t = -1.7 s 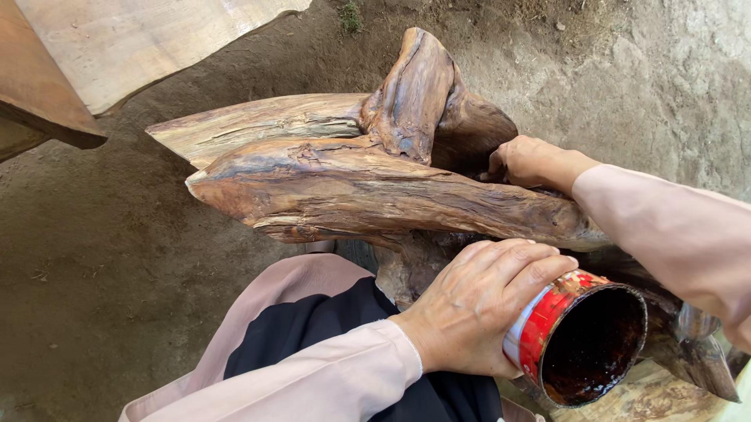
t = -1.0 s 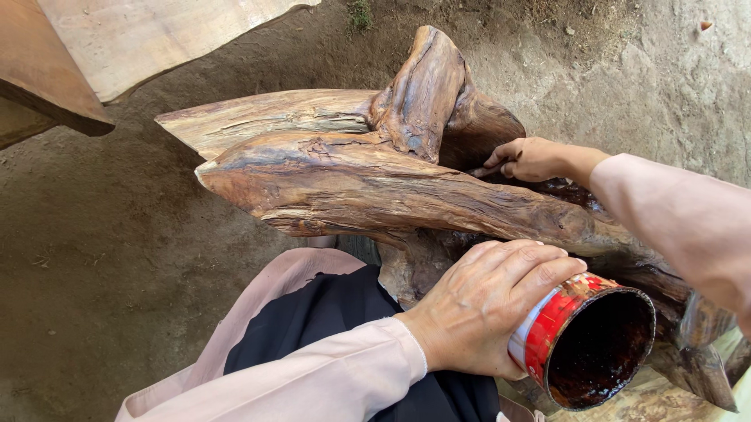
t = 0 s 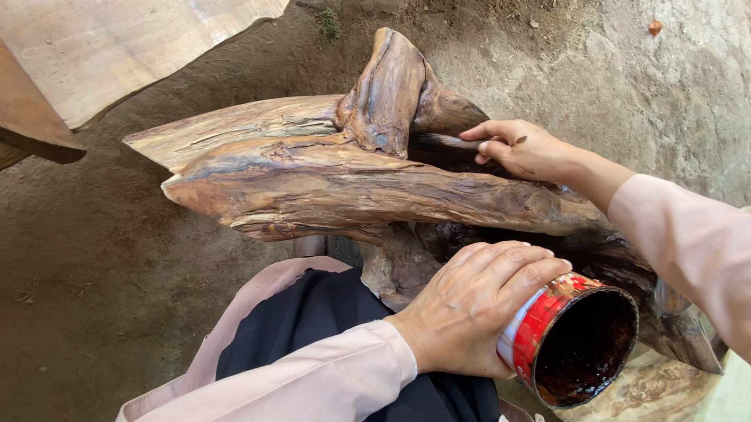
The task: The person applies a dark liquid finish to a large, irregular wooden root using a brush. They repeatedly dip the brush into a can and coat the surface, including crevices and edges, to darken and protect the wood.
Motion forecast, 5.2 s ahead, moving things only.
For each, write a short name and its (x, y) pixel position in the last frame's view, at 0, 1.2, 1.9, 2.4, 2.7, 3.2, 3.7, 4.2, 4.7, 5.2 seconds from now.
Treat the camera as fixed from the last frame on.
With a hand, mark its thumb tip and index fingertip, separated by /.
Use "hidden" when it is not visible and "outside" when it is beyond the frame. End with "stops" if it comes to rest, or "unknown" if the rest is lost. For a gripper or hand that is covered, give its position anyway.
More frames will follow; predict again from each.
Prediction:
red tin can: (569, 340) (599, 402) (645, 382) (646, 403) (630, 416) outside outside outside outside (656, 418)
wooden-handled paintbrush: (452, 142) (473, 168) (495, 155) (504, 162) (527, 178) (513, 181) (533, 174) (527, 179) (520, 185) (547, 162)
left hand: (529, 366)/(563, 268) outside/(579, 315) (590, 408)/(624, 296) outside/(625, 324) outside/(608, 339) outside/(626, 355) outside/(626, 383) outside/(610, 363) outside/(621, 352) outside/(632, 328)
right hand: (485, 146)/(467, 140) (491, 165)/(483, 159) (534, 155)/(516, 145) (537, 153)/(523, 154) (539, 172)/(532, 174) (534, 175)/(536, 176) (547, 179)/(544, 180) (512, 176)/(505, 176) (529, 171)/(533, 174) (546, 144)/(553, 145)

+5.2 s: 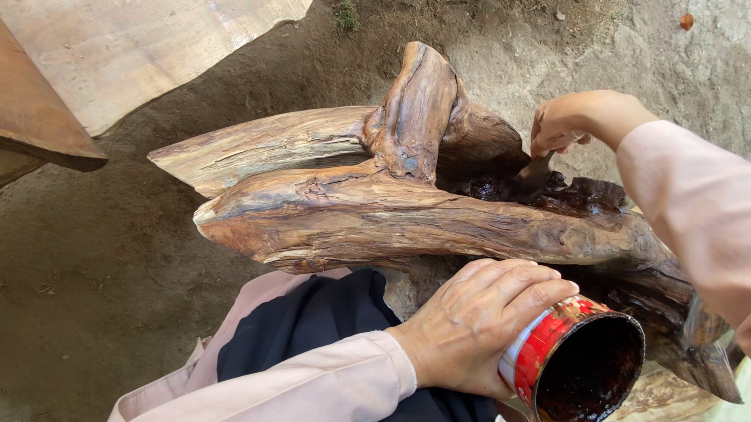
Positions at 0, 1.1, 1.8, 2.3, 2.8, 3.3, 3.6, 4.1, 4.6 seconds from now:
red tin can: (574, 359) (554, 357) (569, 390) (555, 405) (549, 419) (552, 410) (565, 419) outside outside
wooden-handled paintbrush: (536, 170) (527, 180) (535, 183) (522, 187) (520, 179) (511, 184) (530, 180) (577, 199) (591, 206)
left hand: (538, 403)/(565, 291) (524, 386)/(548, 296) (534, 420)/(565, 325) outside/(547, 339) outside/(539, 350) outside/(543, 344) outside/(558, 351) outside/(568, 382) outside/(573, 392)
right hand: (537, 153)/(543, 156) (539, 161)/(542, 168) (537, 170)/(540, 176) (533, 174)/(535, 181) (523, 172)/(536, 185) (525, 182)/(517, 186) (543, 165)/(544, 172) (582, 187)/(589, 190) (593, 192)/(596, 195)

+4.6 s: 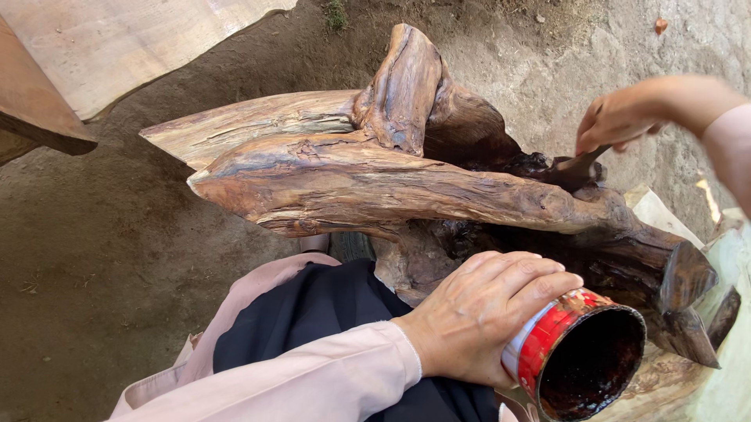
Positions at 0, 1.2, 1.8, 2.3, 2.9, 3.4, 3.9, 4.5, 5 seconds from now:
red tin can: (575, 354) (576, 338) (564, 361) (594, 365) (589, 361) (570, 354) (585, 307) (590, 240) (611, 220)
wooden-handled paintbrush: (578, 165) (572, 159) (561, 168) (581, 162) (530, 151) (520, 161) (552, 126) (506, 95) (551, 111)
left hand: (539, 395)/(571, 285) (540, 386)/(568, 271) (527, 401)/(554, 290) (539, 394)/(584, 287) (535, 388)/(580, 290) (530, 385)/(564, 289) (540, 346)/(580, 237) (548, 285)/(588, 175) (554, 267)/(602, 150)
right hand: (580, 150)/(582, 156) (585, 155)/(568, 152) (576, 153)/(565, 151) (602, 154)/(591, 149) (552, 151)/(542, 146) (532, 156)/(524, 156) (560, 127)/(547, 123) (524, 88)/(503, 91) (563, 105)/(555, 109)

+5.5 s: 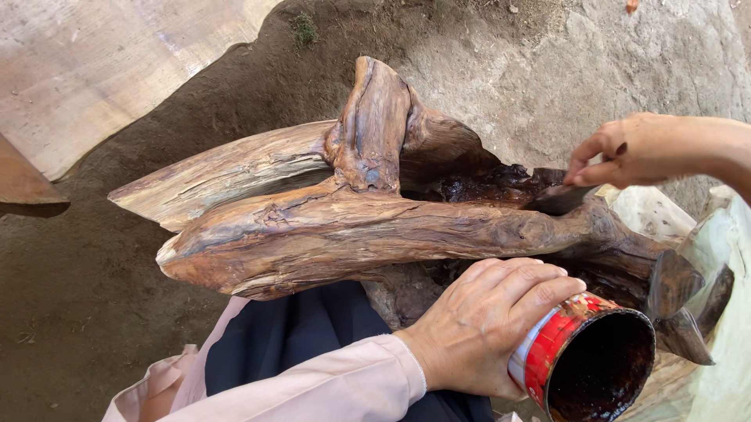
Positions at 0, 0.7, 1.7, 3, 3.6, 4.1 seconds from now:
red tin can: (583, 355) (560, 348) outside outside outside outside
wooden-handled paintbrush: (567, 191) (474, 161) (604, 238) outside outside outside
left hand: (538, 389)/(570, 290) (518, 383)/(545, 286) outside outside outside outside/(552, 416)
right hand: (571, 183)/(570, 182) (494, 157)/(490, 154) (640, 229)/(626, 211) outside outside outside

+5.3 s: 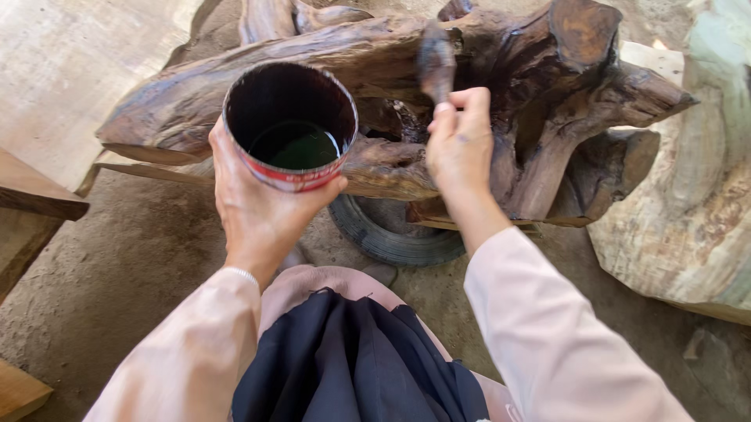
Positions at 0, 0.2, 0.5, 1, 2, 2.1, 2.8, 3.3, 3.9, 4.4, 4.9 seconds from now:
red tin can: (290, 127) (246, 144) (236, 158) (171, 194) (198, 197) (210, 187) (319, 109) (339, 62) (310, 117) (255, 118) (180, 153)
wooden-handled paintbrush: (438, 73) (333, 106) (460, 85) (333, 112) (392, 113) (426, 114) (426, 109) (425, 107) (387, 77) (384, 62) outside
left hand: (340, 181)/(241, 105) (301, 195)/(196, 117) (282, 217)/(182, 121) (216, 256)/(111, 146) (234, 260)/(141, 146) (240, 253)/(155, 140) (343, 167)/(276, 62) (364, 118)/(300, 14) (332, 167)/(274, 66) (282, 175)/(220, 67) (211, 210)/(131, 98)
right hand: (443, 104)/(450, 100) (368, 130)/(373, 121) (468, 113)/(473, 111) (364, 143)/(363, 139) (413, 122)/(410, 124) (433, 121)/(428, 122) (438, 107)/(434, 115) (434, 99)/(433, 99) (408, 86)/(406, 91) (410, 74)/(407, 79) (340, 32)/(349, 21)

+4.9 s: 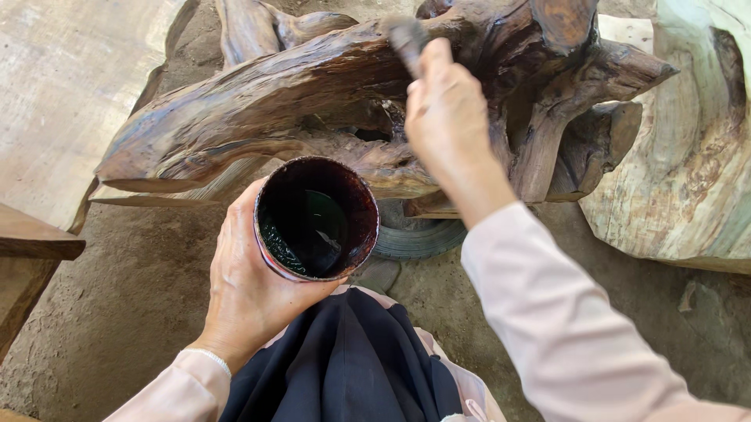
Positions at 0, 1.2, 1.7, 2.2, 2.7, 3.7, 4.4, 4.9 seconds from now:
red tin can: (316, 219) (167, 358) (139, 397) (135, 403) (165, 408) (175, 352) (142, 394) outside
wooden-handled paintbrush: (410, 49) (393, 35) (157, 223) (323, 145) (354, 154) (227, 169) (219, 125) (106, 226)
left hand: (343, 266)/(273, 176) (210, 406)/(100, 325) outside/(74, 360) outside/(65, 373) outside/(109, 371) (215, 395)/(116, 315) outside/(82, 357) outside/(70, 390)
right hand: (421, 80)/(430, 70) (414, 35)/(429, 29) (206, 242)/(213, 225) (331, 161)/(339, 161) (364, 168)/(368, 156) (280, 195)/(281, 179) (244, 152)/(241, 130) (163, 239)/(158, 219)

